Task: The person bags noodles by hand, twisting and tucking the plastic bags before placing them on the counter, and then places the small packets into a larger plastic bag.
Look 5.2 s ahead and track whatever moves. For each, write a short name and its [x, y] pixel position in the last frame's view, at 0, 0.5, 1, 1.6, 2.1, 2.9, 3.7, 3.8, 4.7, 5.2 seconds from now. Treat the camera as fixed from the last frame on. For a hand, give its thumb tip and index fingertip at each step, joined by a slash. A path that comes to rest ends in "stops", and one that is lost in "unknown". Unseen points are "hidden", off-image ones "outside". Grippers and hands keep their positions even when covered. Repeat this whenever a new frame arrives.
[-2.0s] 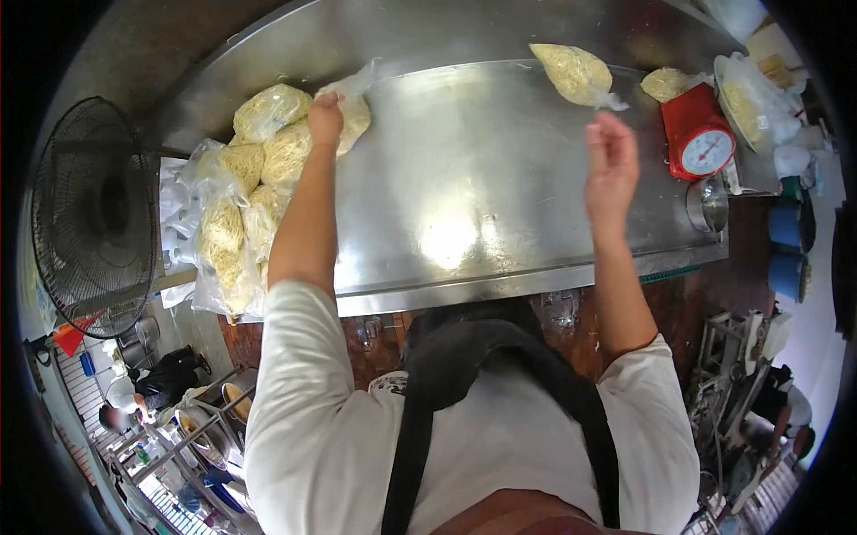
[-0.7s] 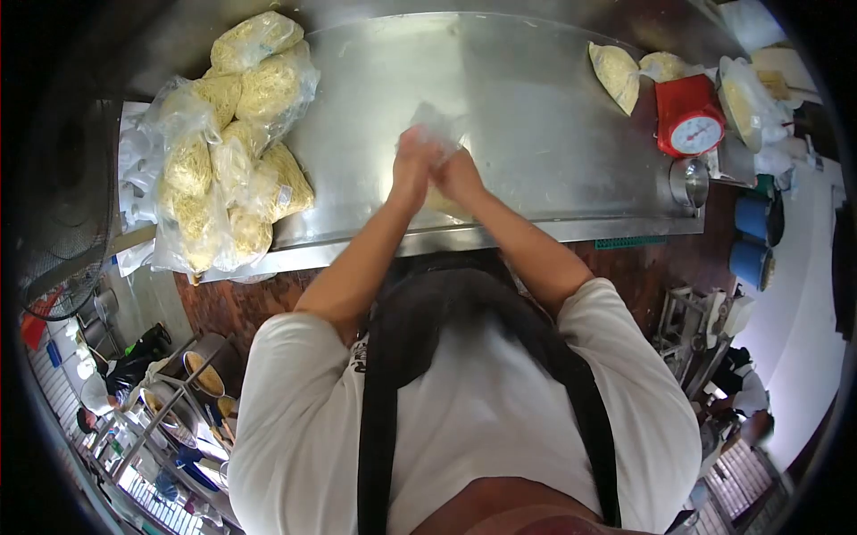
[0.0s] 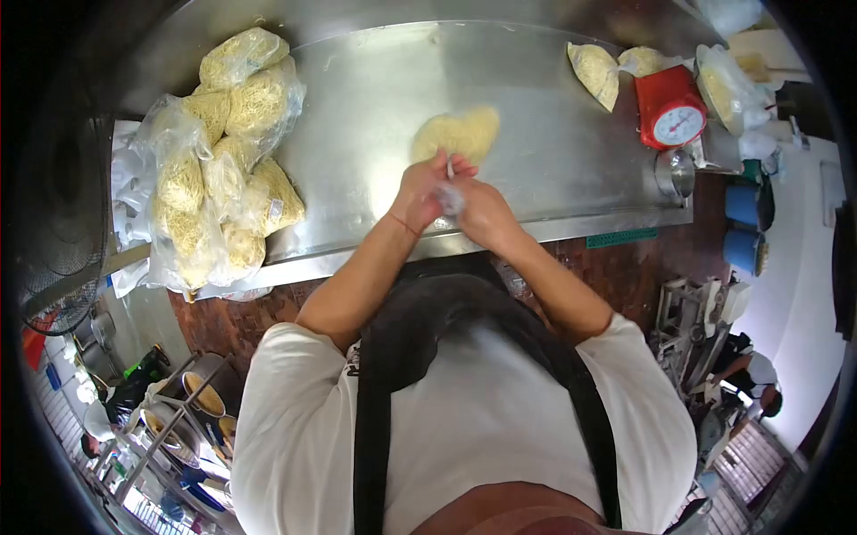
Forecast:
plastic bag of noodles: [454, 139] [429, 190] [429, 192] [430, 189] [425, 192] [455, 161] [621, 111] stops
plastic bag of noodles: [260, 103] [260, 103] [260, 103] [260, 103] [260, 103] [260, 103] [318, 108] [374, 137] [417, 175] [459, 127]
left hand: [449, 163]/[459, 169] [417, 177]/[427, 169] [413, 172]/[414, 167] [423, 176]/[416, 171] [411, 172]/[410, 164] [484, 125]/[475, 127] [317, 93]/[319, 98] [373, 105]/[372, 114] [419, 145]/[419, 138] [381, 136]/[409, 150]
right hand: [451, 193]/[443, 186] [424, 160]/[420, 149] [424, 183]/[422, 165] [437, 170]/[435, 162] [427, 177]/[425, 159] [493, 109]/[491, 114] [376, 173]/[400, 85] [365, 178]/[384, 106] [411, 187]/[417, 160] [435, 166]/[424, 146]

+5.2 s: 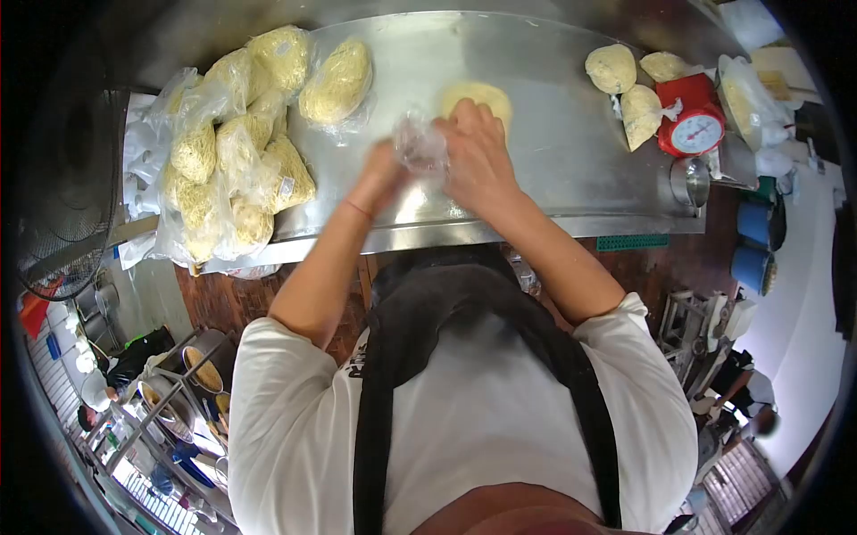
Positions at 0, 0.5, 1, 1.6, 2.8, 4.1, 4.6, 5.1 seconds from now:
plastic bag of noodles: [475, 114] [496, 158] [448, 149] [443, 150] [599, 38] stops
plastic bag of noodles: [336, 82] [336, 82] [336, 82] [336, 82] [336, 82] [441, 150] [433, 151] [443, 164]
left hand: [396, 118]/[424, 134] [458, 163]/[476, 176] [454, 178]/[447, 181] [428, 165]/[438, 157] [494, 56]/[462, 21] [432, 126]/[436, 108] [433, 153]/[434, 116] [428, 125]/[435, 126]
right hand: [449, 150]/[439, 129] [465, 181]/[463, 176] [470, 180]/[466, 183] [450, 161]/[451, 142] [649, 75]/[644, 79] [444, 140]/[431, 120] [429, 141]/[430, 122] [431, 163]/[435, 140]

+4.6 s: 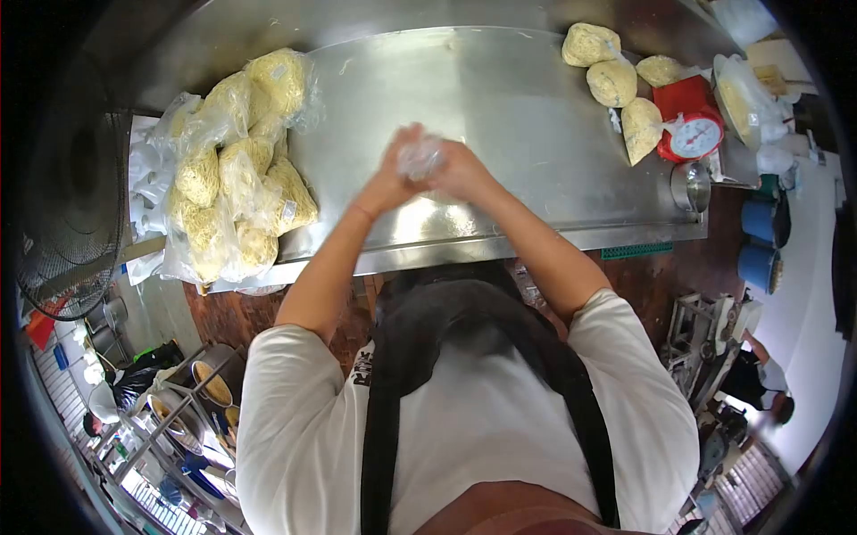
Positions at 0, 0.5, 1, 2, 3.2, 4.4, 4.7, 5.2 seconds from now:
plastic bag of noodles: [428, 174] [441, 185] [458, 108] [436, 164] [493, 75] [531, 41] stops
plastic bag of noodles: [229, 100] [229, 100] [229, 100] [229, 100] [215, 102] [386, 146] [386, 184] [390, 152]
left hand: [429, 175]/[428, 138] [423, 147]/[431, 148] [374, 118]/[401, 132] [410, 177]/[417, 167] [275, 86]/[242, 73] [409, 152]/[403, 131] [405, 122]/[409, 122] [408, 154]/[412, 151]
right hand: [423, 164]/[424, 145] [429, 184]/[432, 162] [430, 151]/[431, 133] [421, 172]/[412, 160] [563, 50]/[560, 48] [417, 141]/[405, 131] [405, 192]/[431, 127] [409, 163]/[408, 126]

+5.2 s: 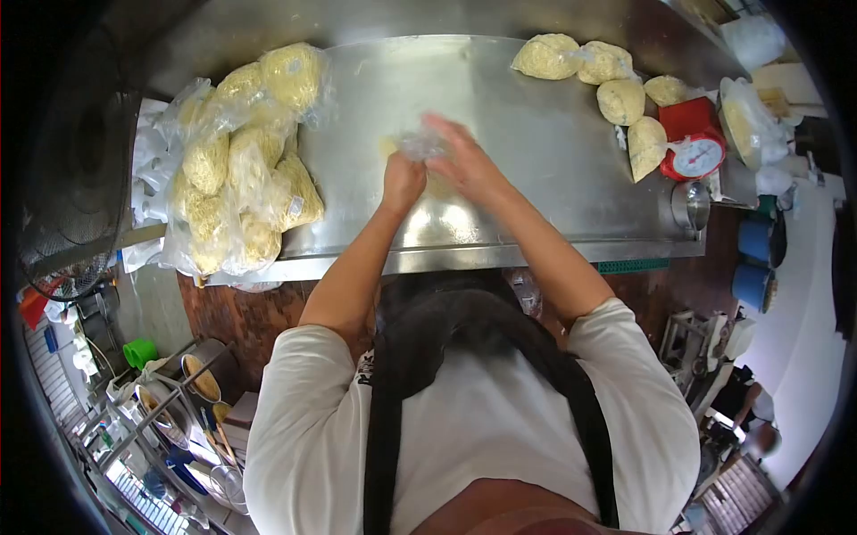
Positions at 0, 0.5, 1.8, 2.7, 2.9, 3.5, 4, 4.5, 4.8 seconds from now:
plastic bag of noodles: [408, 154] [431, 181] [416, 189] [445, 196] [543, 104] [570, 105] stops
plastic bag of noodles: [205, 162] [205, 162] [205, 162] [205, 162] [205, 162] [204, 164] [450, 167] [441, 184] [434, 192]
left hand: [422, 158]/[426, 155] [402, 151]/[414, 148] [416, 190]/[420, 179] [465, 180]/[469, 172] [547, 93]/[551, 63] [203, 108]/[203, 105] [426, 146]/[419, 123] [420, 142]/[431, 142] [402, 179]/[408, 169]
right hand: [425, 166]/[427, 130] [421, 180]/[419, 157] [426, 187]/[426, 172] [466, 167]/[470, 166] [585, 72]/[582, 70] [486, 157]/[482, 149] [418, 161]/[426, 129] [430, 212]/[457, 163] [433, 178]/[435, 166]

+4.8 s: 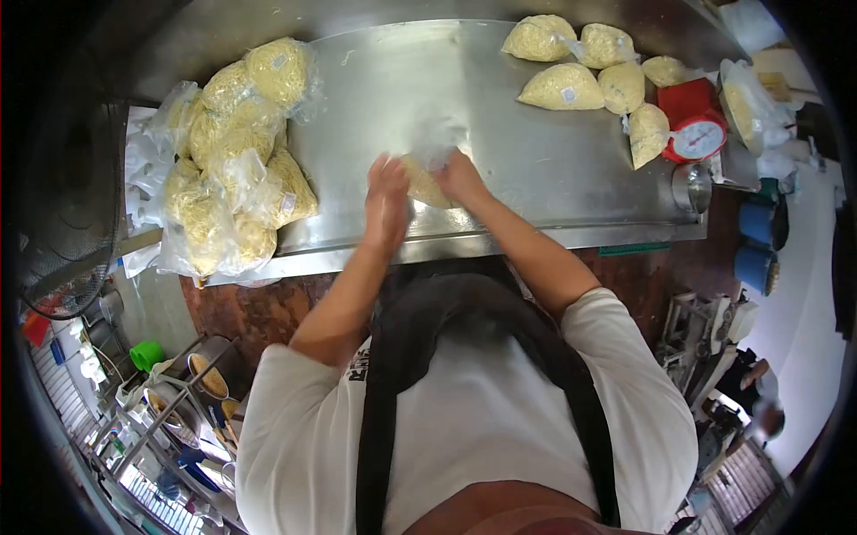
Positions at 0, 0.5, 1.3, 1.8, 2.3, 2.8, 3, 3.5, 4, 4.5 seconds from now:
plastic bag of noodles: [426, 182] [453, 74] [436, 151] [447, 154] [473, 159] [586, 46] stops
plastic bag of noodles: [246, 140] [246, 140] [246, 140] [246, 140] [246, 140] [244, 146] [228, 170] [367, 164] [388, 194] [427, 175]
left hand: [392, 171]/[397, 161] [395, 109]/[439, 116] [422, 175]/[426, 166] [435, 171]/[434, 163] [495, 138]/[491, 133] [223, 162]/[217, 161] [211, 129]/[222, 128] [367, 181]/[357, 128] [393, 167]/[399, 136] [394, 146]/[400, 137]
right hand: [425, 168]/[426, 155] [426, 148]/[408, 102] [425, 153]/[427, 148] [445, 178]/[441, 167] [510, 121]/[512, 127] [532, 138]/[531, 130] [415, 216]/[414, 166] [373, 146]/[378, 147] [386, 196]/[398, 173] [392, 193]/[412, 160]

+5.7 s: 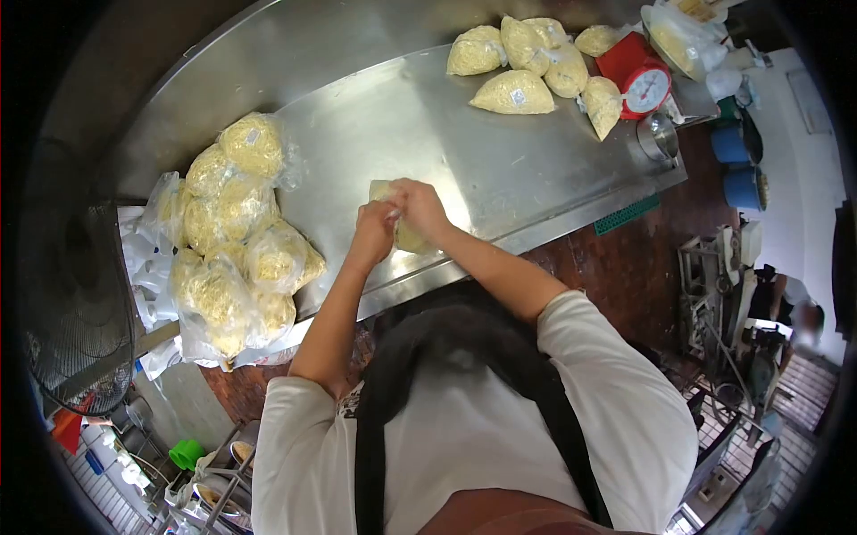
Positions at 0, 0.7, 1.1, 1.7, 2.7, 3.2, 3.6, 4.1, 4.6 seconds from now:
plastic bag of noodles: [404, 217] [406, 223] [493, 149] [574, 131] stops
plastic bag of noodles: [245, 207] [245, 207] [245, 207] [242, 196] [424, 213] [433, 217] [431, 174] [398, 194] [411, 207]
left hand: [391, 218]/[397, 213] [400, 221]/[406, 209] [350, 173]/[329, 148] [221, 189]/[225, 186] [411, 225]/[393, 191] [405, 183]/[408, 176] [335, 170]/[375, 167] [422, 214]/[423, 218] [389, 218]/[387, 206]
right hand: [396, 198]/[390, 198] [411, 220]/[406, 214] [559, 131]/[551, 132] [416, 216]/[413, 178] [392, 226]/[385, 202] [403, 223]/[411, 202] [400, 210]/[396, 196] [427, 195]/[425, 201] [398, 212]/[397, 193]

